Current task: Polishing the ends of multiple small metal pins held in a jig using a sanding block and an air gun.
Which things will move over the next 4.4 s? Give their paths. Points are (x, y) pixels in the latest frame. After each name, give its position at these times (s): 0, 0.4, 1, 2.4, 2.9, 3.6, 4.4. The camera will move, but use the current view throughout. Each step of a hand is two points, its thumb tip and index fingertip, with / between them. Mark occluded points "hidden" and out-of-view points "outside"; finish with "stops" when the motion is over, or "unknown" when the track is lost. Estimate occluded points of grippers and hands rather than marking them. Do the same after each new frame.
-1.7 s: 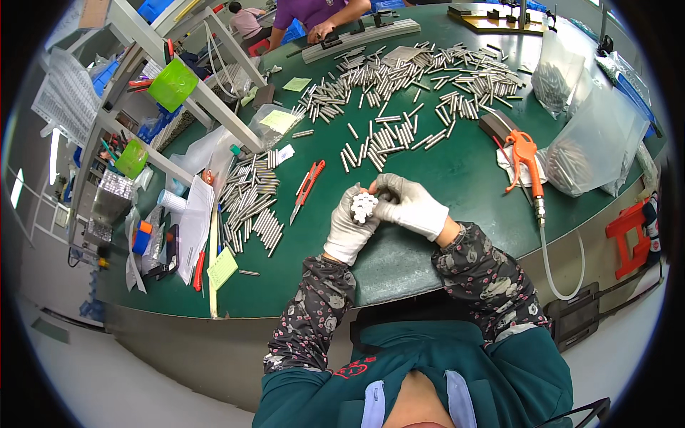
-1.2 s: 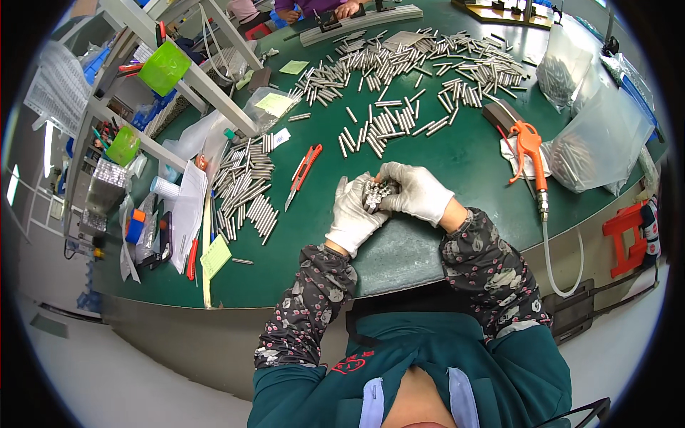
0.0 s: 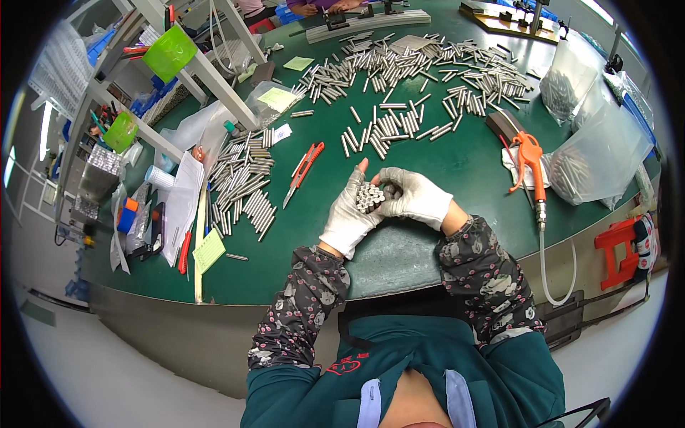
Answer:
left hand: (392, 209)/(366, 160) (390, 213)/(365, 162) (390, 209)/(355, 157) (391, 200)/(359, 153) (388, 203)/(378, 169) (394, 202)/(379, 165) (386, 192)/(385, 155)
right hand: (378, 214)/(372, 188) (379, 214)/(371, 192) (378, 210)/(373, 188) (377, 189)/(373, 179) (338, 180)/(328, 175) (321, 168)/(317, 163) (374, 191)/(370, 184)

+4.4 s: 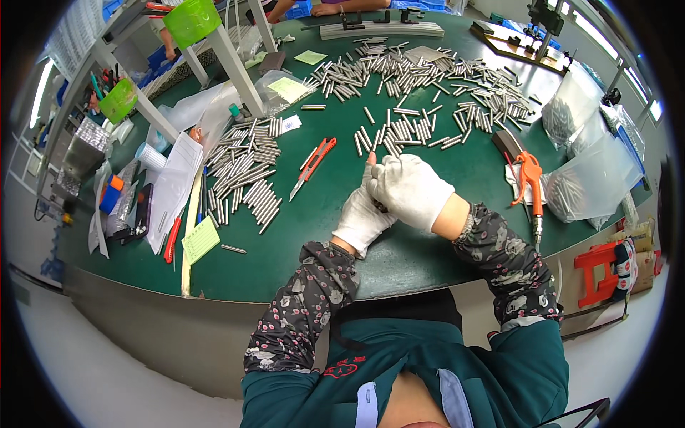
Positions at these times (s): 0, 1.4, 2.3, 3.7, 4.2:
bundle of metal pins: (380, 203) (376, 199) (376, 199) (397, 198) (379, 196)
left hand: (394, 195)/(403, 158) (390, 213)/(382, 190) (392, 214)/(384, 189) (404, 208)/(400, 183) (398, 209)/(378, 161)
right hand: (388, 192)/(385, 184) (395, 188)/(400, 179) (392, 195)/(395, 187) (362, 161)/(355, 150) (388, 209)/(385, 188)

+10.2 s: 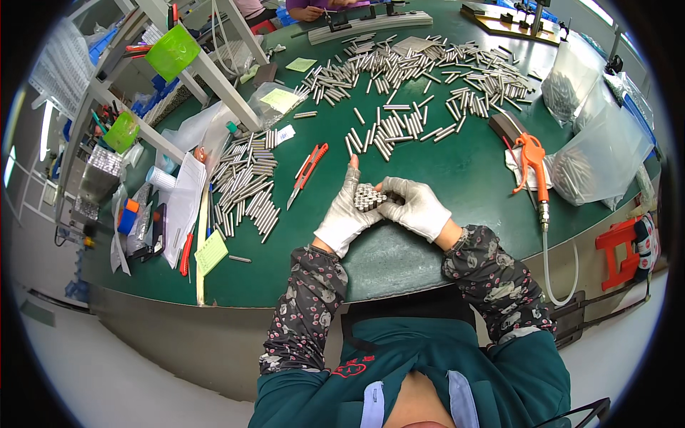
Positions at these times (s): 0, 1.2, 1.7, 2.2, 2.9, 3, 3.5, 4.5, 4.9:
thin flat file with red handle: (517, 170) (517, 170) (521, 189) (509, 148) (435, 216) (437, 218) (396, 218) (409, 187) (391, 173)
left hand: (389, 214)/(354, 157) (390, 218)/(365, 157) (379, 222)/(358, 160) (385, 219)/(364, 159) (389, 218)/(374, 165) (389, 216)/(380, 170) (392, 215)/(387, 190) stops
right hand: (382, 207)/(379, 191) (388, 207)/(383, 190) (500, 147)/(498, 142) (513, 145)/(513, 142) (464, 221)/(455, 213) (468, 229)/(452, 214) (434, 253)/(405, 219) (433, 191)/(424, 182) (410, 178)/(404, 170)

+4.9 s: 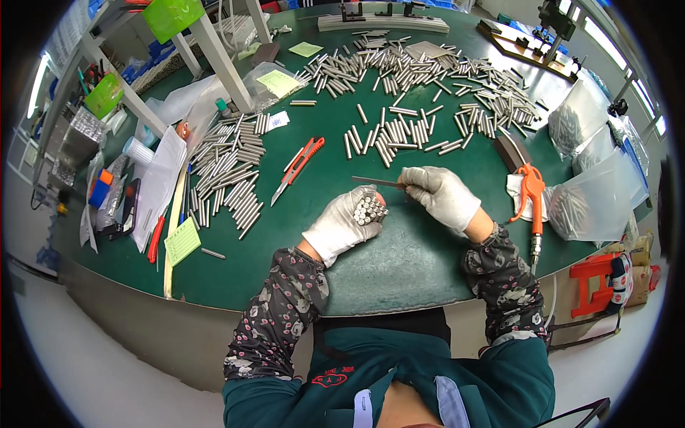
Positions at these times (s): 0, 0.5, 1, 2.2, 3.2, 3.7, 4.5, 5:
thin flat file with red handle: (393, 184) (395, 196) (402, 189) (396, 206) (400, 195) (399, 184) (401, 185) (406, 179)
left hand: (381, 233)/(381, 203) (380, 232)/(379, 199) (379, 234)/(379, 200) (375, 234)/(373, 195) (379, 233)/(377, 196) (377, 234)/(367, 168) (377, 238)/(369, 165) (376, 243)/(378, 167)
right hand: (407, 189)/(402, 181) (412, 190)/(411, 184) (412, 188)/(421, 183) (414, 195)/(421, 190) (410, 192)/(419, 187) (408, 183)/(416, 179) (409, 182)/(416, 176) (413, 181)/(420, 174)

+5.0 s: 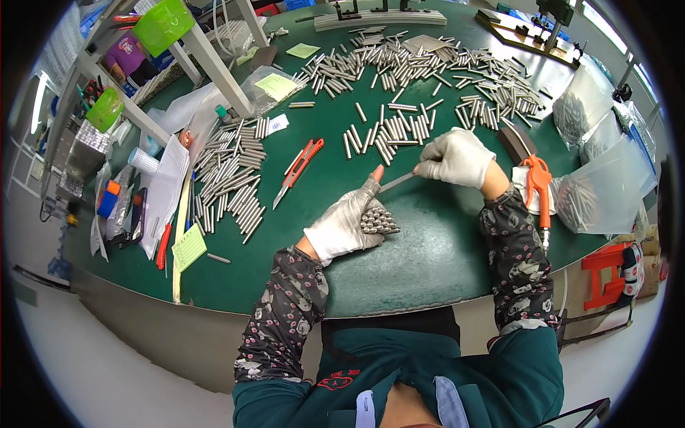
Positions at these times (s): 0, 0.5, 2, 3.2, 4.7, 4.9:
thin flat file with red handle: (407, 177) (406, 180) (410, 176) (395, 174) (417, 179) (418, 168)
left hand: (380, 243)/(379, 165) (378, 243)/(373, 164) (378, 243)/(372, 160) (378, 244)/(389, 209) (377, 248)/(385, 207) (376, 248)/(383, 207)

